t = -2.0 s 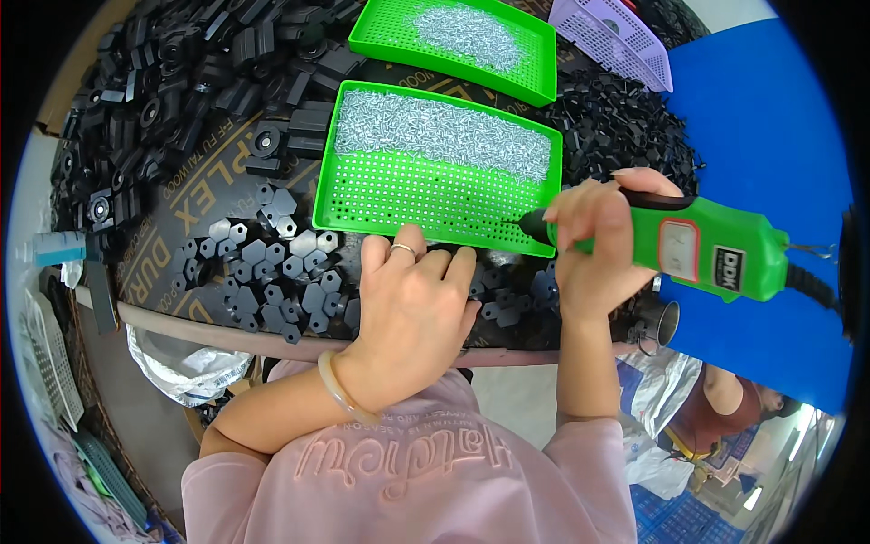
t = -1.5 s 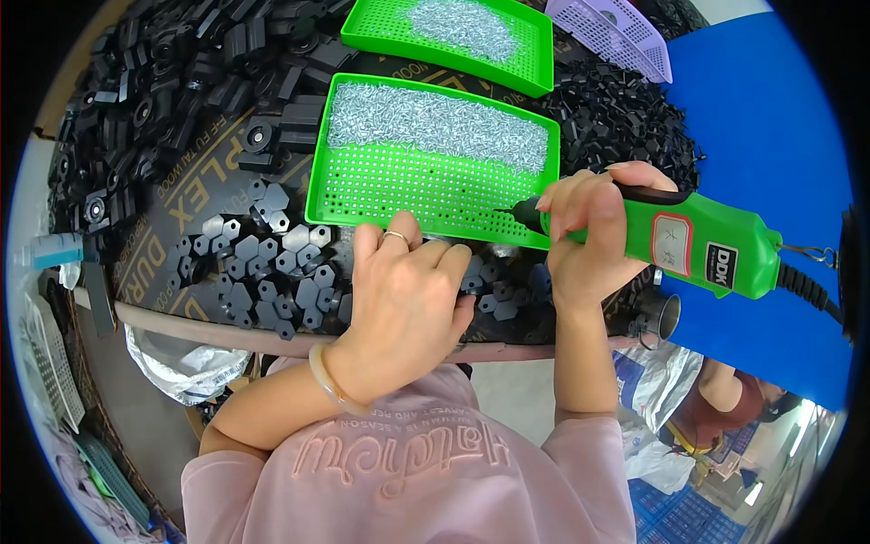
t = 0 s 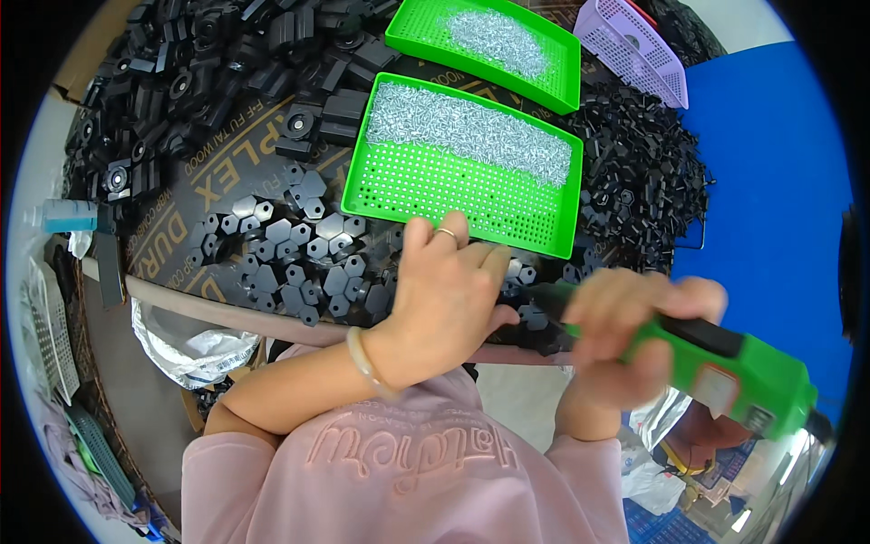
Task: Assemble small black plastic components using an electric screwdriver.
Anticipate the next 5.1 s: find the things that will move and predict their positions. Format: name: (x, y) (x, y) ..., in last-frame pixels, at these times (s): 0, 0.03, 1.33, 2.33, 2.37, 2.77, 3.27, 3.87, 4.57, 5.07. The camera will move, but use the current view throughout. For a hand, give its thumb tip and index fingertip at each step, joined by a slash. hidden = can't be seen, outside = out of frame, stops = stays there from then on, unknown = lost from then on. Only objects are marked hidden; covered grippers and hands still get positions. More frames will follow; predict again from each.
green electric screwdriver: (704, 364) (717, 370) (680, 240) (675, 350) (673, 351) (677, 348) (679, 259) (716, 377) (633, 401) (728, 385)
left hand: (496, 314)/(506, 260) (490, 321)/(502, 263) (462, 315)/(468, 283) (454, 314)/(469, 271) (454, 314)/(469, 271) (454, 315)/(471, 271) (463, 326)/(471, 275) (466, 322)/(476, 287) (478, 309)/(473, 298) (457, 312)/(459, 269)
right hand: (655, 365)/(678, 290) (677, 373)/(695, 295) (615, 188)/(636, 175) (565, 319)/(606, 281) (561, 317)/(603, 283) (577, 335)/(622, 283) (608, 207)/(631, 189) (662, 364)/(695, 293) (499, 349)/(544, 320) (683, 391)/(704, 308)

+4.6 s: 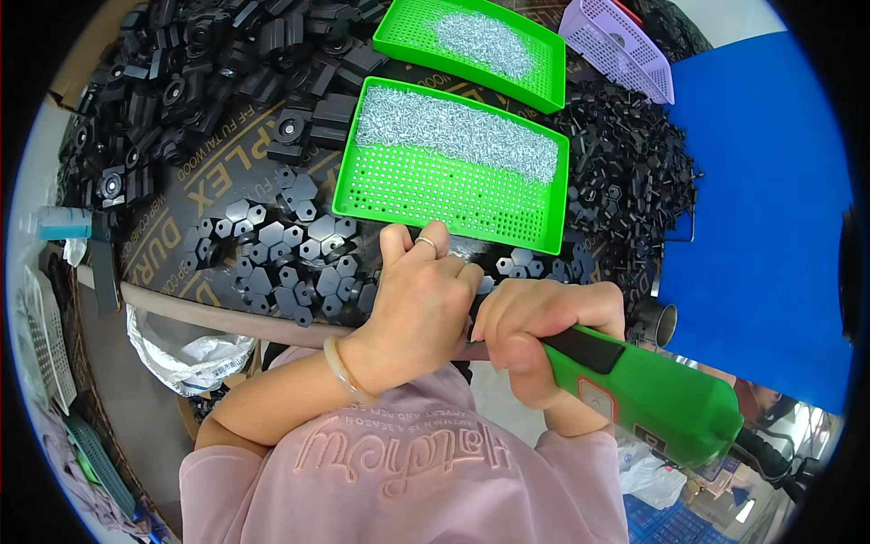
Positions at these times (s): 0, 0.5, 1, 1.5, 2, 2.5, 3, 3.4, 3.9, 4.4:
green electric screwdriver: (629, 389) (724, 368) (675, 254) (663, 246) (716, 333) (686, 341) (657, 311) (680, 308) (664, 247) (704, 344)
left hand: (472, 306)/(467, 296) (451, 310)/(452, 266) (412, 288)/(408, 246) (438, 306)/(448, 266) (437, 306)/(444, 263) (447, 300)/(458, 257) stops
right hand: (493, 342)/(537, 311) (680, 375)/(696, 294) (605, 204)/(630, 184) (584, 199)/(616, 181) (677, 311)/(684, 257) (580, 313)/(629, 259) (537, 276)/(581, 242) (605, 288)/(638, 246) (590, 203)/(617, 188) (634, 314)/(657, 261)

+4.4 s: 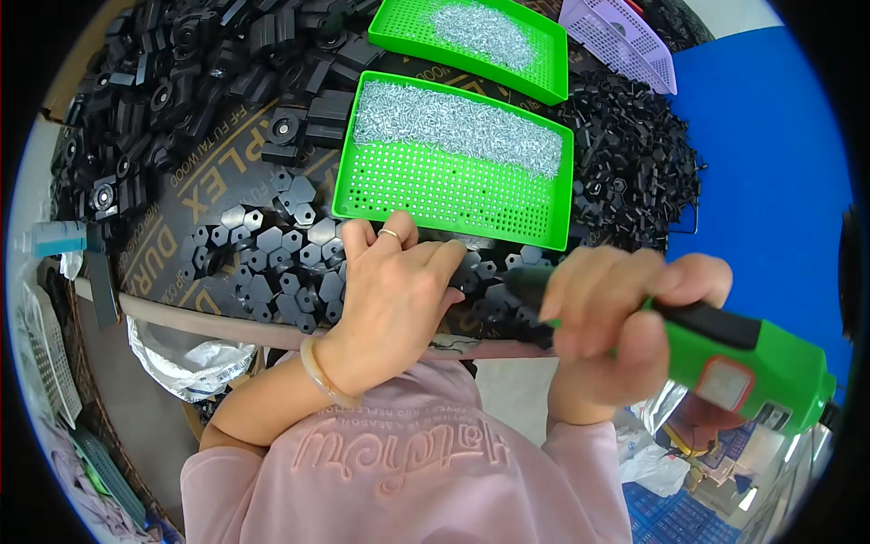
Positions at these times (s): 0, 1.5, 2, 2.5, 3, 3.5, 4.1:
green electric screwdriver: (714, 356) (716, 300) (673, 239) (694, 260) (668, 331) (642, 299) (662, 235)
left hand: (449, 298)/(460, 253) (363, 338)/(398, 275) (434, 324)/(448, 245) (433, 317)/(446, 248) (435, 310)/(446, 252) (440, 313)/(453, 249) (443, 314)/(449, 250)
right hand: (646, 327)/(668, 270) (693, 271)/(701, 220) (599, 189)/(624, 169) (627, 206)/(655, 186) (513, 296)/(576, 225) (491, 278)/(552, 226) (582, 185)/(609, 169)

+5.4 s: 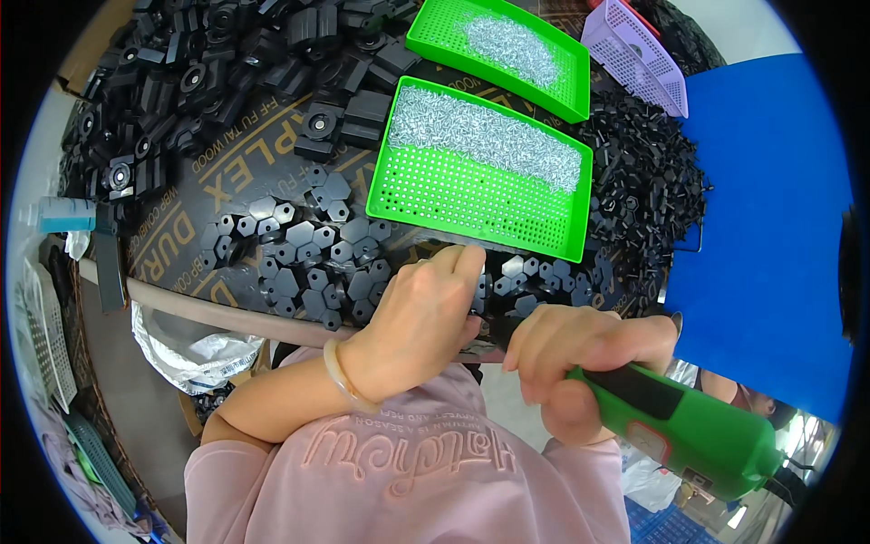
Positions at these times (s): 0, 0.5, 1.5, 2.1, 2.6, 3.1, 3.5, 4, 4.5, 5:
green electric screwdriver: (658, 415) (624, 408) (660, 423) (654, 379) (743, 408) (751, 353) stops
black plastic housing with hexagonal cap: (480, 292) (487, 300) (478, 294) (483, 293) (477, 304) (487, 303) (498, 314) (502, 328) (495, 355) (443, 348)
left hand: (467, 316)/(472, 266) (472, 317)/(474, 266) (467, 324)/(481, 260) (456, 322)/(484, 247) (469, 350)/(483, 261) (484, 322)/(511, 260) (501, 312)/(511, 273) (503, 331)/(514, 293) (507, 409)/(512, 318) (443, 403)/(457, 320)
right hand: (521, 406)/(593, 351) (540, 380)/(578, 328) (586, 424)/(634, 347) (579, 352)/(609, 298) (729, 392)/(737, 302) (704, 345)/(788, 353) (500, 348)/(546, 309) (505, 350)/(536, 319) (491, 386)/(550, 313) (454, 392)/(490, 332)

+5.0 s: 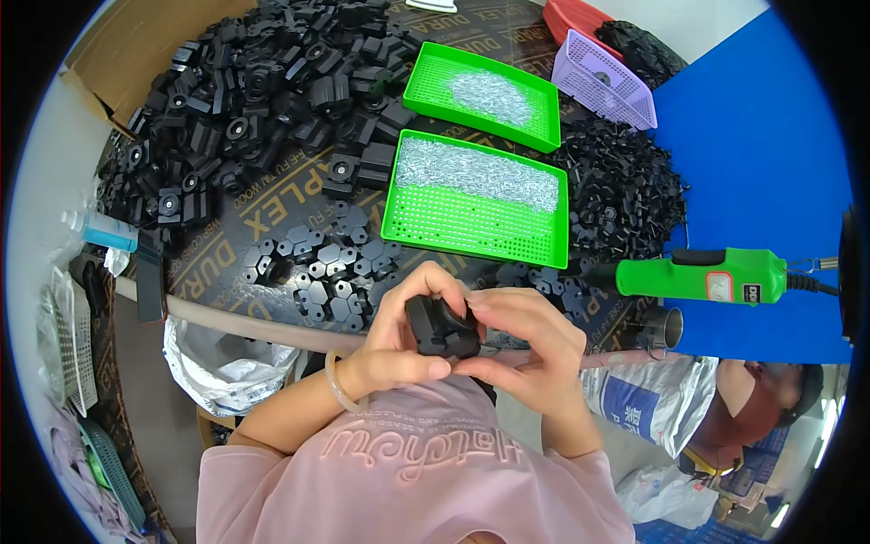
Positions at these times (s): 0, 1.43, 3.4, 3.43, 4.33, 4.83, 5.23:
green electric screwdriver: (697, 277) (697, 277) (697, 350) (698, 349) (673, 360) (677, 370) (691, 373)
black plastic housing with hexagonal cap: (443, 328) (503, 324) (479, 324) (480, 325) (478, 332) stops
left hand: (445, 371)/(453, 308) (505, 360)/(492, 294) (489, 340)/(503, 301) (488, 340)/(502, 301) (481, 349)/(495, 314) stops
right hand: (457, 370)/(478, 310) (526, 324)/(523, 295) (743, 394)/(689, 335) (741, 406)/(691, 332) (570, 419)/(612, 341) (565, 403)/(589, 347) (596, 429)/(621, 343)

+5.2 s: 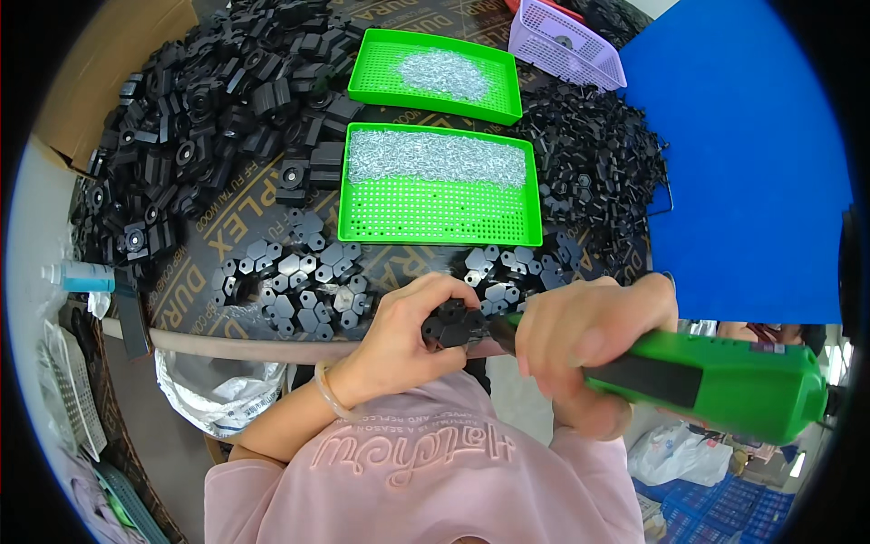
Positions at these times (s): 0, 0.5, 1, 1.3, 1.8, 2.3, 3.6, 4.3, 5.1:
green electric screwdriver: (680, 377) (704, 386) (676, 315) (696, 287) stops
black plastic housing with hexagonal cap: (451, 325) (441, 320) (444, 289) (458, 294) (463, 308) (437, 315) (388, 323) (400, 281) (442, 308)
left hand: (457, 341)/(470, 304) (458, 337)/(465, 298) (413, 281)/(448, 253) (427, 286)/(460, 254) (444, 302)/(456, 278) (420, 312)/(436, 284) (384, 339)/(390, 291) (348, 240)/(412, 243) (441, 294)/(445, 273)
right hand: (570, 442)/(595, 340) (619, 483)/(667, 366) (618, 373)/(718, 263) (500, 374)/(547, 342) (475, 323)/(499, 299) (452, 336)/(471, 282) (393, 343)/(420, 299) (453, 304)/(453, 266) (494, 307)/(492, 286)

